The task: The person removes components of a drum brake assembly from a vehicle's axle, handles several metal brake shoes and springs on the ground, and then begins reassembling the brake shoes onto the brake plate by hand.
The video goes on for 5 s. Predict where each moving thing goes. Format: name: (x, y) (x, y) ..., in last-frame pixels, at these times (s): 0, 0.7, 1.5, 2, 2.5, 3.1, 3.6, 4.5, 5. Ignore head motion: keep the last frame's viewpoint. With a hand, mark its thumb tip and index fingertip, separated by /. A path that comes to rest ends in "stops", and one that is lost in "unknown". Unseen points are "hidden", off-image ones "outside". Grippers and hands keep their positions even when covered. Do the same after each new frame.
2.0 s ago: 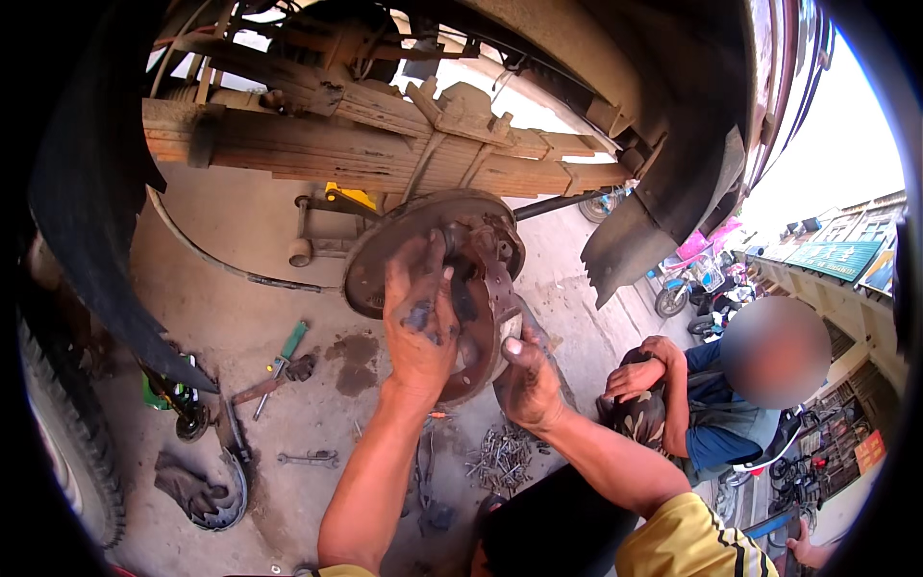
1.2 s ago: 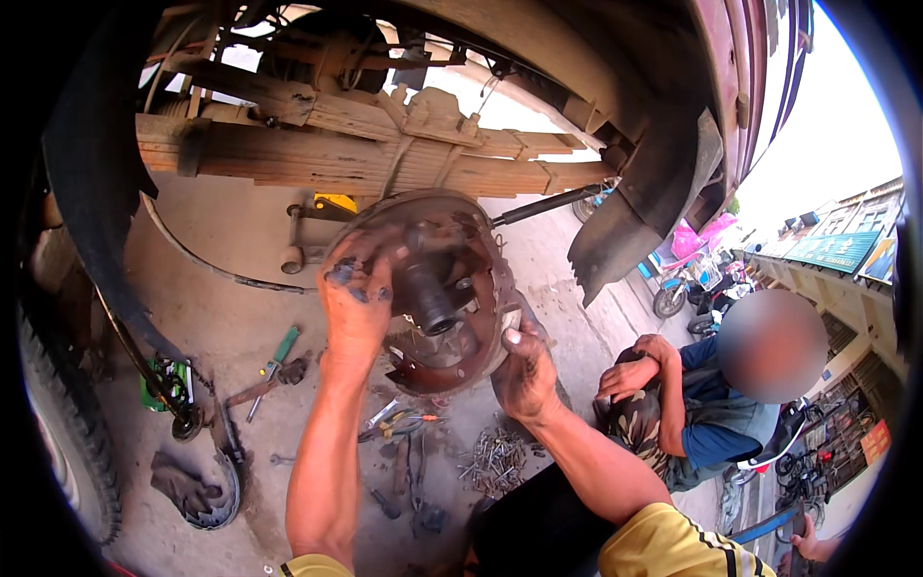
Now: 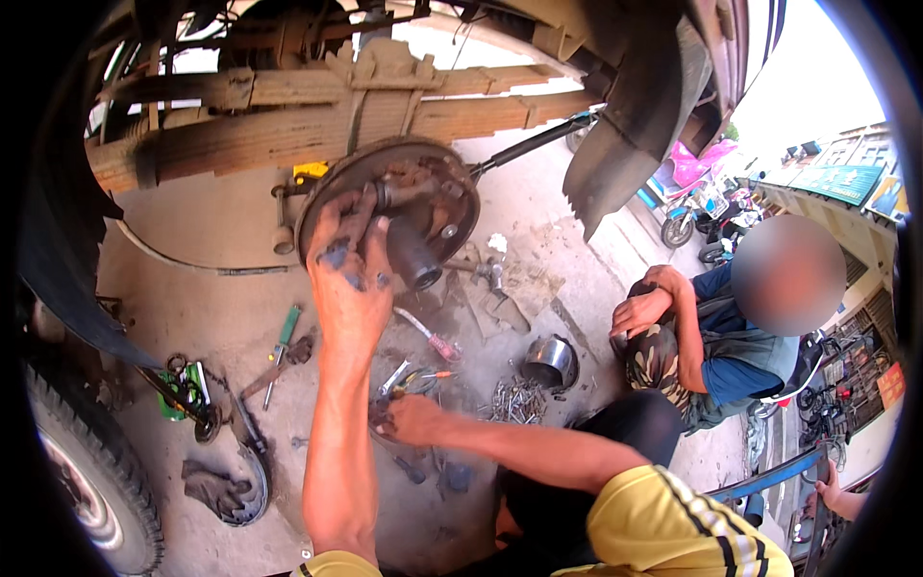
rusty curved brake shoe: (381, 421) (409, 428) stops
left hand: (377, 223)/(372, 197) (385, 226)/(378, 205) (391, 227)/(386, 197) (385, 219)/(382, 201) (384, 217)/(385, 201) (377, 216)/(371, 206) (373, 210)/(366, 200) (351, 204)/(342, 186) (348, 204)/(339, 196)
right hand: (381, 429)/(397, 422) (400, 150)/(419, 142) (424, 153)/(416, 158) (414, 149)/(411, 154) (395, 145)/(408, 145) (406, 218)/(391, 181) (396, 219)/(399, 180) (381, 224)/(380, 181) (376, 223)/(378, 182)

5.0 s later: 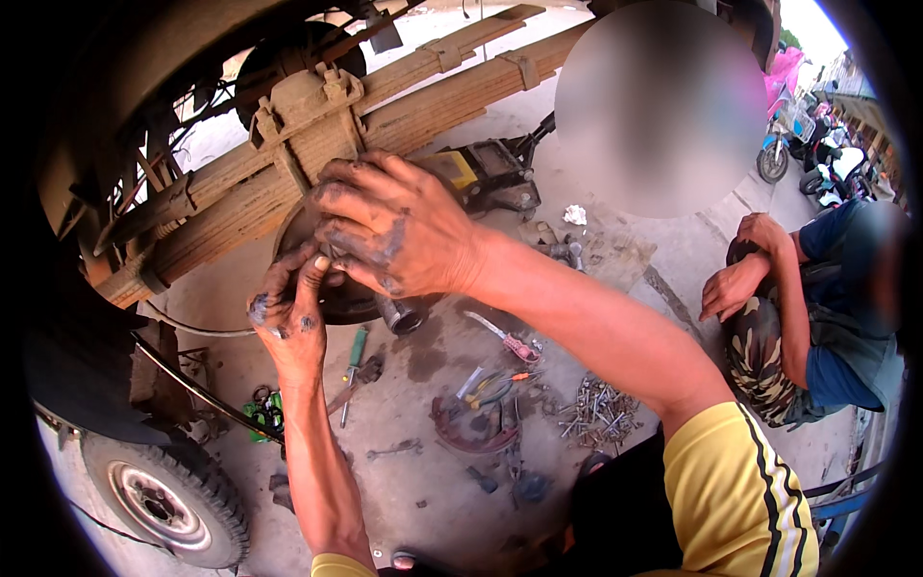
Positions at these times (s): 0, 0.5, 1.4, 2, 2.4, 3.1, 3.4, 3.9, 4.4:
right hand: (351, 267)/(329, 230) (349, 270)/(328, 222) (356, 256)/(326, 214) (354, 254)/(325, 208) (353, 249)/(324, 207) (391, 276)/(396, 252) (372, 274)/(379, 256) (351, 275)/(357, 260) (336, 290)/(347, 271)

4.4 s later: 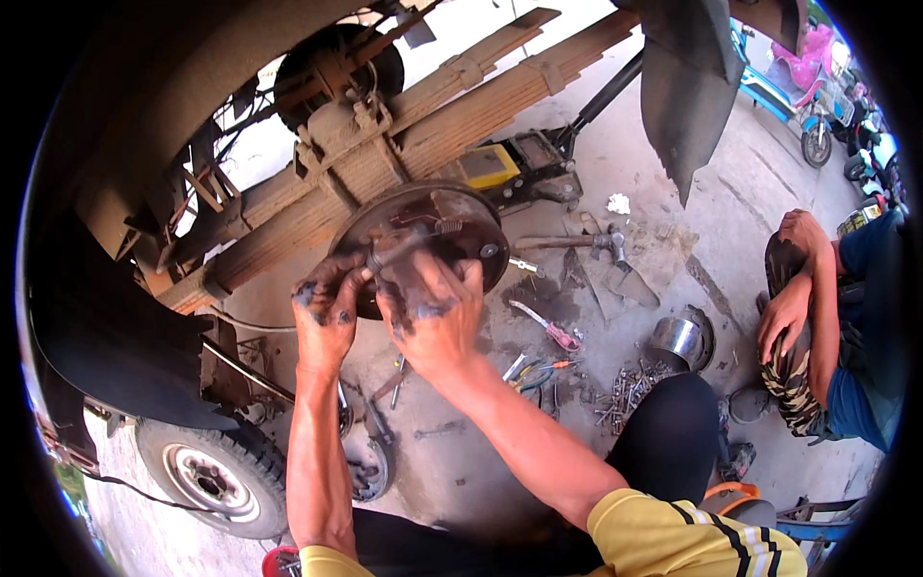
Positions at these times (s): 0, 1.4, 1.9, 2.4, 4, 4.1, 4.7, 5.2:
left hand: (359, 269)/(360, 260) (372, 253)/(370, 244) (362, 255)/(361, 246) (369, 260)/(355, 245) (350, 259)/(341, 248) (349, 258)/(341, 247) (343, 259)/(335, 244) (343, 256)/(333, 245)
right hand: (384, 291)/(392, 275) (408, 277)/(414, 268) (396, 296)/(395, 274) (396, 293)/(396, 276) (378, 272)/(362, 259) (379, 268)/(363, 254) (376, 263)/(364, 259) (382, 274)/(375, 274)

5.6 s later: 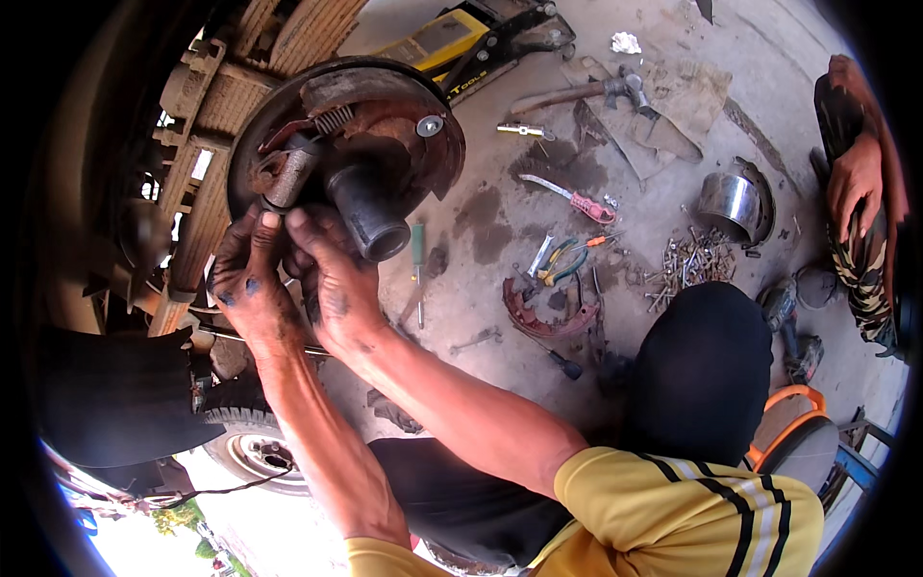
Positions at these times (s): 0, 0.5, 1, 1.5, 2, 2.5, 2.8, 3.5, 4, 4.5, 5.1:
left hand: (266, 215)/(264, 205) (267, 213)/(261, 205) (271, 215)/(264, 207) (291, 211)/(288, 203) (299, 203)/(308, 185) (304, 208)/(309, 193) (310, 213)/(308, 206) (282, 199)/(300, 194) (403, 322)/(399, 314) (423, 342)/(407, 333) (418, 319)/(409, 303)
right hand: (299, 214)/(300, 210) (295, 216)/(298, 222) (304, 236)/(301, 237) (311, 218)/(278, 201) (334, 193)/(291, 172) (340, 196)/(295, 172) (330, 194)/(285, 175) (327, 190)/(269, 180) (324, 178)/(267, 170) (320, 161)/(262, 165) (308, 156)/(244, 165)

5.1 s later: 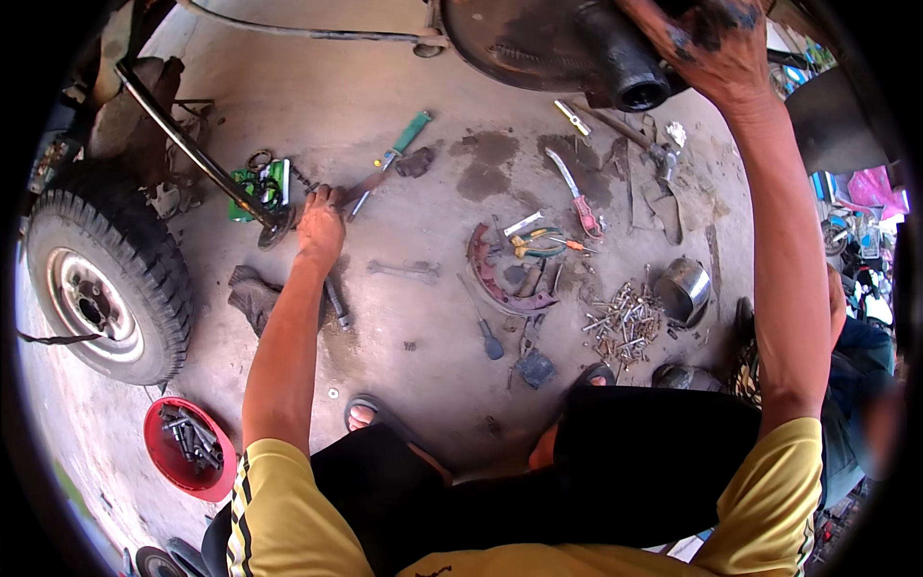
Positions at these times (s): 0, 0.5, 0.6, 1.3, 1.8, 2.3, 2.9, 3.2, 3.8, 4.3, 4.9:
flat rusty metal strut bar: (358, 189) (428, 250) (468, 277) (538, 250) (618, 285) (624, 351) (664, 327) (644, 302) (634, 301) (614, 289) (592, 309)
left hand: (338, 214)/(340, 191) (418, 266)/(418, 254) (440, 292)/(441, 278) (410, 345)/(407, 336) (360, 236)/(350, 216) (395, 193)/(391, 156) (400, 203)/(403, 173) (437, 234)/(445, 220) (410, 193)/(421, 176) (407, 344)/(418, 322) (432, 332)/(427, 306)
right hand: outside (500, 253)/(492, 190) (503, 264)/(509, 214) (557, 274)/(551, 245) (627, 310)/(624, 294) (628, 370)/(627, 352) (656, 345)/(659, 330) (638, 310)/(644, 292) (636, 300)/(636, 297) (616, 284)/(613, 272) (606, 304)/(599, 292)

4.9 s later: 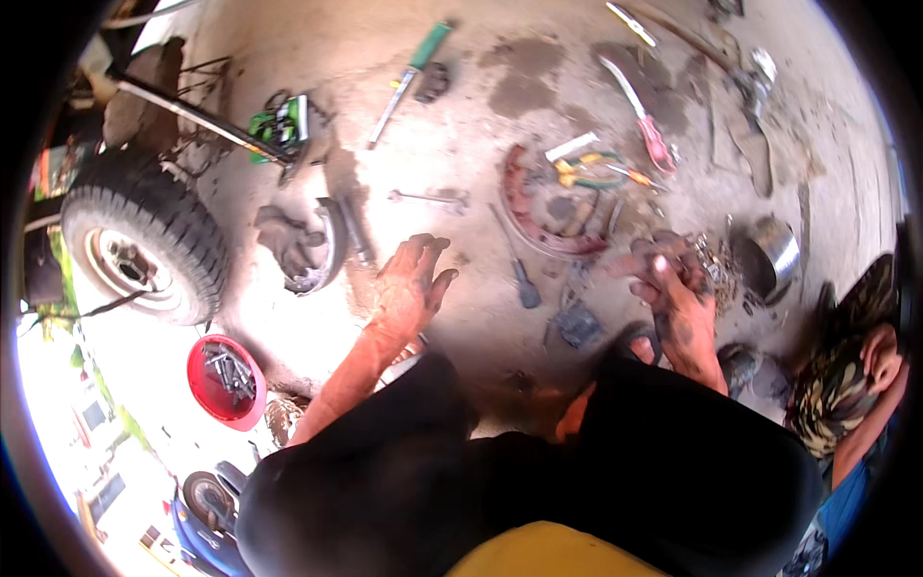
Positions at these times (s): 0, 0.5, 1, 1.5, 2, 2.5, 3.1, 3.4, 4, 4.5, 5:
rusty curved brake shoe: (528, 229) (528, 229) (528, 229) (528, 229) (528, 229) (528, 229) (517, 242) (515, 298) (549, 348) stops
flat rusty metal strut bar: (645, 263) (627, 266) (617, 262) (571, 284) (605, 293) (621, 268) (671, 254) (684, 263) (652, 265) (613, 262) (577, 245)
green-handled screwdriver: (407, 78) (407, 78) (407, 78) (407, 78) (455, 111) (421, 73) (430, 82) stops
small dark wheel cylinder: (431, 82) (431, 82) (431, 82) (431, 82) (461, 145) (418, 110) (461, 106) stops
dirty dark work glove: (288, 242) (288, 242) (264, 260) (274, 263) (274, 263) (274, 263) (274, 263) (274, 263) (274, 263) (274, 263) hidden
left hand: (451, 274)/(445, 244) (344, 277)/(324, 269) (304, 268)/(293, 258) (437, 120)/(396, 82) (478, 166)/(443, 114) (433, 122)/(415, 81) (498, 227)/(477, 199) (485, 273)/(472, 235) (507, 191)/(529, 176) (507, 152)/(519, 152) (524, 235)/(527, 226)
right hand: (663, 259)/(658, 241) (641, 265)/(642, 251) (630, 266)/(633, 249) (588, 289)/(596, 269) (603, 296)/(612, 289) (631, 265)/(629, 260) (689, 247)/(683, 235) (703, 258)/(698, 242) (671, 264)/(666, 252) (627, 251)/(624, 235) (581, 245)/(574, 226)

